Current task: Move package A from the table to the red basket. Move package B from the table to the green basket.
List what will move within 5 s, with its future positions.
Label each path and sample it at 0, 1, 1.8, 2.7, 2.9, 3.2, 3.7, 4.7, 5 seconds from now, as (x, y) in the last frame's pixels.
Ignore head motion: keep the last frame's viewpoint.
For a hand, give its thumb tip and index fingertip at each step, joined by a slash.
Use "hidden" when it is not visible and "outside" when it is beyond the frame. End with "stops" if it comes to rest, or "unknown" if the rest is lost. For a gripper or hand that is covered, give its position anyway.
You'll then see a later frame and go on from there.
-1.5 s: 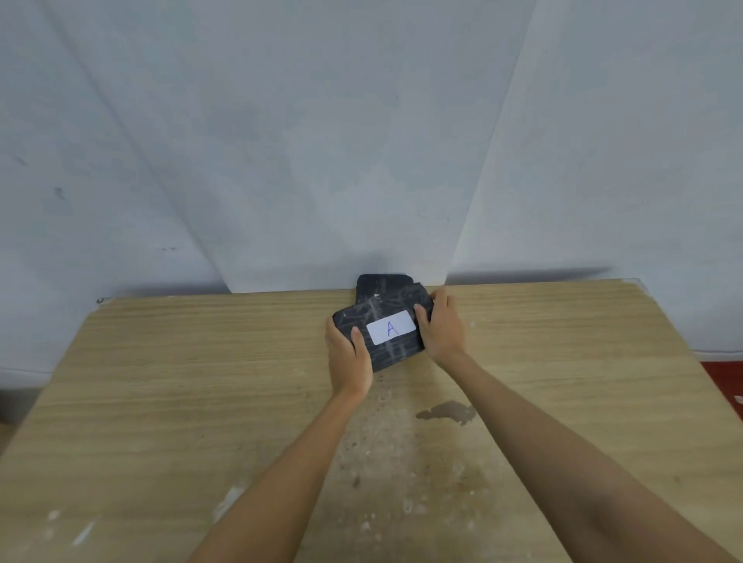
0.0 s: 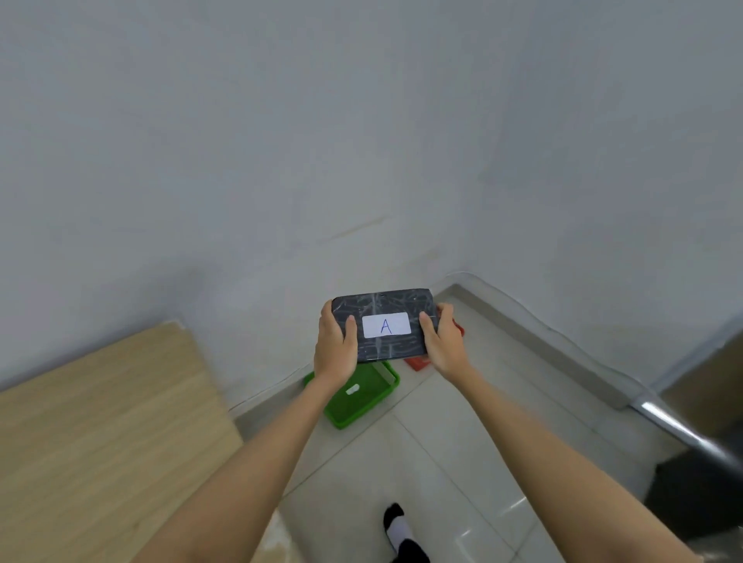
black wrapped package labeled A: (385, 325) (441, 237) (418, 325) (412, 331) stops
left hand: (347, 315)/(333, 298) (426, 234)/(412, 234) (412, 328)/(408, 329) (410, 313)/(407, 313) (412, 281)/(397, 281) (410, 226)/(391, 219) (370, 178)/(343, 160) outside outside
right hand: (423, 313)/(427, 316) (456, 222)/(455, 226) (427, 321)/(429, 317) (434, 304)/(430, 294) (438, 269)/(433, 259) (438, 213)/(430, 199) (416, 158)/(405, 135) (51, 299)/(40, 248) outside

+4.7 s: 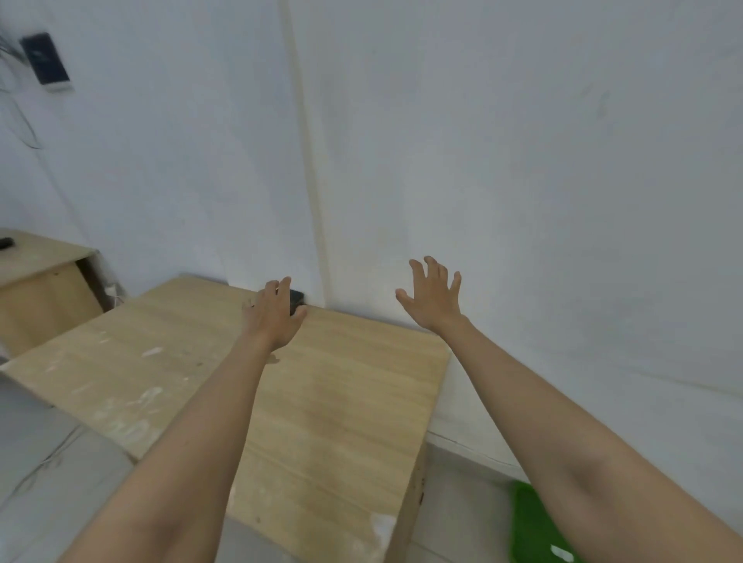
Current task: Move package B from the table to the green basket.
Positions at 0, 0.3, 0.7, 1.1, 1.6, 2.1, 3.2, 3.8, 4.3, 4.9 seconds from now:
black wrapped package labeled B: (295, 302) (295, 302) (295, 302) (295, 302) (279, 310) (272, 323) (358, 336) (576, 465) (626, 446) (596, 509)
left hand: (298, 303)/(283, 277) (263, 289)/(254, 269) (244, 286)/(244, 272) (252, 295)/(258, 287) (280, 295)/(290, 288) (272, 305)/(274, 297) (337, 317)/(340, 301) (547, 435)/(535, 403) (604, 420)/(581, 400) (578, 492)/(570, 487)
right hand: (395, 289)/(409, 263) (339, 280)/(353, 260) (294, 291)/(312, 277) (273, 311)/(289, 304) (266, 317)/(282, 313) (272, 319)/(287, 315) (366, 329)/(388, 324) (629, 481)/(660, 473) (684, 454)/(695, 450) (633, 511)/(636, 508)

